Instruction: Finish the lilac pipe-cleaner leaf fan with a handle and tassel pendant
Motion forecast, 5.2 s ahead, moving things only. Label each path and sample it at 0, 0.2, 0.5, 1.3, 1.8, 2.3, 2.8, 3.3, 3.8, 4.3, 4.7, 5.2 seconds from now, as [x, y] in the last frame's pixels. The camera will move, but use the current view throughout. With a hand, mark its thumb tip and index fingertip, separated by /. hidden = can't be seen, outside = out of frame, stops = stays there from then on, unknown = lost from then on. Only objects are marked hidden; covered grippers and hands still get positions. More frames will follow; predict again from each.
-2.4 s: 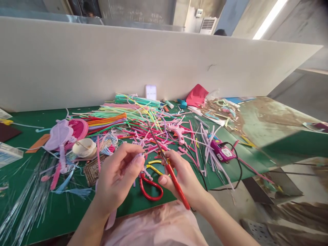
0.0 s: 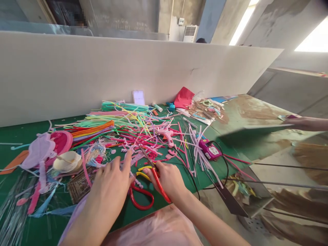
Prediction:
lilac pipe-cleaner leaf fan: [76, 215] [87, 208] [84, 217] [62, 217] [61, 208] [69, 212] [55, 218] [50, 222] [55, 222] [52, 218] [62, 210] [96, 230]
scissors with red and yellow handles: [153, 169] [149, 167] [150, 170] [149, 175] [149, 173] [149, 165] [148, 167] [149, 167] [147, 168] [148, 176] [147, 171] [144, 151]
left hand: [131, 172]/[131, 154] [133, 167]/[133, 154] [138, 160]/[137, 157] [133, 160]/[136, 163] [129, 159]/[133, 166] [132, 161]/[133, 172] [132, 166]/[140, 167] [133, 164]/[140, 166] [132, 166]/[140, 167] [134, 165]/[136, 172] [132, 163]/[133, 170] [130, 156]/[129, 165]
right hand: [144, 170]/[154, 174] [142, 168]/[150, 175] [145, 172]/[150, 177] [140, 174]/[154, 188] [137, 180]/[154, 177] [138, 186]/[156, 168] [135, 195]/[153, 171] [135, 194]/[154, 170] [133, 197]/[153, 171] [136, 177]/[154, 188] [136, 176]/[156, 185] [140, 161]/[153, 151]

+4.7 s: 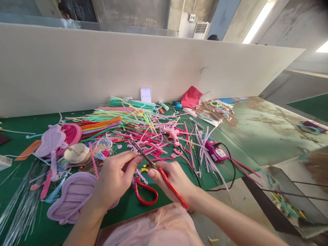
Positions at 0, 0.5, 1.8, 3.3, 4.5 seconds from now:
lilac pipe-cleaner leaf fan: [76, 197] [106, 219] [75, 188] [82, 180] [81, 187]
scissors with red and yellow handles: [155, 167] [152, 147] [144, 157] [147, 151] [150, 157]
left hand: [141, 158]/[141, 165] [139, 151]/[138, 160] [128, 146]/[127, 158] [135, 154]/[134, 164] [131, 155]/[133, 161]
right hand: [145, 171]/[163, 181] [148, 157]/[160, 148] [136, 154]/[147, 174] [151, 143]/[151, 178] [137, 190]/[150, 158]

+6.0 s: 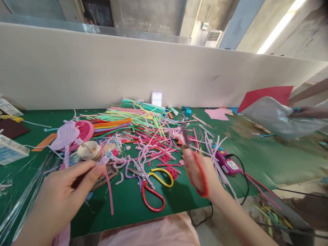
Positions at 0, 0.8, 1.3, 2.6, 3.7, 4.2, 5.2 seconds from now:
lilac pipe-cleaner leaf fan: [63, 232] [72, 200] [74, 205] [84, 195] [86, 189] [70, 191] [212, 166]
scissors with red and yellow handles: [188, 149] [140, 174] stops
left hand: [103, 168]/[106, 172] [136, 166]/[133, 176] [140, 168]/[137, 179] [141, 175]/[141, 183] [141, 170]/[143, 175] [143, 174]/[144, 177] [145, 141]/[144, 142]
right hand: [184, 151]/[186, 168] [153, 160]/[147, 157] [151, 162]/[147, 162] [151, 166]/[152, 169] [143, 165]/[144, 170] [147, 169]/[145, 173] [158, 145]/[151, 145]

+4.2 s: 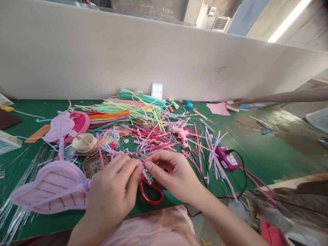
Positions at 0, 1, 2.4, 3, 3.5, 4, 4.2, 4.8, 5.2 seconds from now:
lilac pipe-cleaner leaf fan: [56, 187] [214, 161] [157, 112] [158, 110] [165, 112] [169, 133] [162, 124] [140, 98] [128, 111]
left hand: [140, 168]/[141, 171] [143, 134]/[142, 135] [153, 152]/[151, 140] [158, 142]/[162, 145] [156, 146]/[155, 154] [158, 146]/[158, 153] [158, 145]/[160, 151] [151, 126]/[152, 132] [135, 123]/[140, 125]
right hand: [144, 163]/[142, 167] [157, 138]/[149, 137] [151, 157]/[150, 158] [153, 160]/[152, 158] [152, 159]/[153, 158] [154, 153]/[152, 155] [153, 152]/[152, 154] [148, 147]/[150, 155] [154, 147]/[145, 161]

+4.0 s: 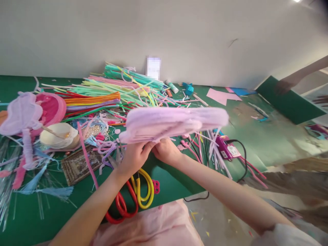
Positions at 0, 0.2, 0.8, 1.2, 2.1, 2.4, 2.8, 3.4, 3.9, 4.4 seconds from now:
lilac pipe-cleaner leaf fan: [169, 123] [160, 112] [131, 74] [113, 92] outside [53, 200] [58, 197] [22, 237] [57, 214] [70, 201]
scissors with red and yellow handles: [133, 179] [133, 179] [133, 179] [133, 179] [133, 179] [133, 179] [133, 179] [129, 171] [162, 166] [160, 164]
left hand: [157, 140]/[156, 147] [157, 139]/[159, 145] [147, 115]/[149, 122] [126, 110]/[133, 113] [79, 158]/[93, 154] [107, 174]/[115, 167] [139, 170]/[142, 152] [120, 161]/[122, 158] [137, 151]/[137, 146] [148, 156]/[151, 158]
right hand: [150, 145]/[148, 147] [149, 144]/[148, 146] [144, 141]/[146, 149] [155, 147]/[141, 164] [150, 182]/[140, 186] [151, 161]/[139, 171] [148, 153]/[139, 160] [137, 191]/[135, 163] [167, 208]/[156, 164] [161, 187]/[158, 178]

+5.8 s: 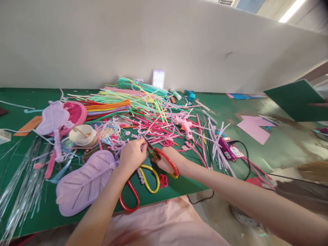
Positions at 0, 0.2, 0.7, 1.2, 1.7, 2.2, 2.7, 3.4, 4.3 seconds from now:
lilac pipe-cleaner leaf fan: [87, 181] [87, 181] [82, 178] [88, 187] [87, 189] [86, 196] [85, 203] [86, 201] [63, 194]
scissors with red and yellow handles: [154, 153] [154, 152] [158, 153] [180, 129] [177, 130] [178, 126] [168, 128] [165, 143] [151, 140]
left hand: [145, 144]/[146, 147] [145, 144]/[146, 147] [141, 141]/[142, 143] [155, 143]/[147, 153] [145, 144]/[138, 158] [145, 146]/[140, 158] [137, 146]/[135, 158] [147, 143]/[139, 156] [66, 105]/[81, 133]
right hand: [154, 157]/[158, 160] [154, 157]/[159, 161] [151, 162]/[159, 168] [191, 122]/[158, 147] [183, 126]/[175, 144] [186, 125]/[175, 144] [161, 137]/[162, 140] [162, 138]/[160, 151] [152, 140]/[158, 144]

